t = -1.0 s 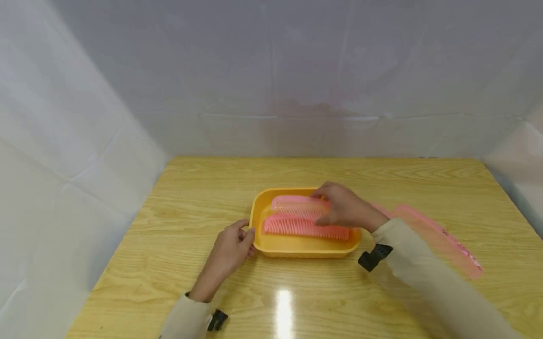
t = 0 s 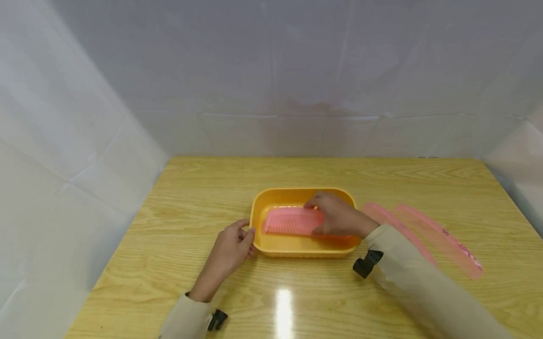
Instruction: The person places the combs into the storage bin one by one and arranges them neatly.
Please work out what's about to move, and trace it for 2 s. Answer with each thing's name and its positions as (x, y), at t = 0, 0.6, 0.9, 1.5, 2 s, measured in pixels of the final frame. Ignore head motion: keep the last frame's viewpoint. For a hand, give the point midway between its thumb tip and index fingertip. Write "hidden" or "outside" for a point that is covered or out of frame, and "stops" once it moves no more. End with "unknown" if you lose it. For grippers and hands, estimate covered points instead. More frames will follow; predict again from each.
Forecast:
right hand: (300, 218) (299, 222) (299, 221) (309, 212) (324, 201)

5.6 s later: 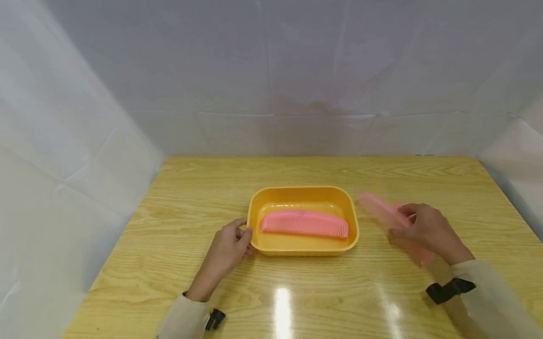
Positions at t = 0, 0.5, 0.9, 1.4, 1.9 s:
translucent pink comb: (395, 225) (389, 214) (378, 205) (361, 198) (344, 197)
right hand: (382, 221) (375, 209) (363, 202) (348, 197) (335, 197)

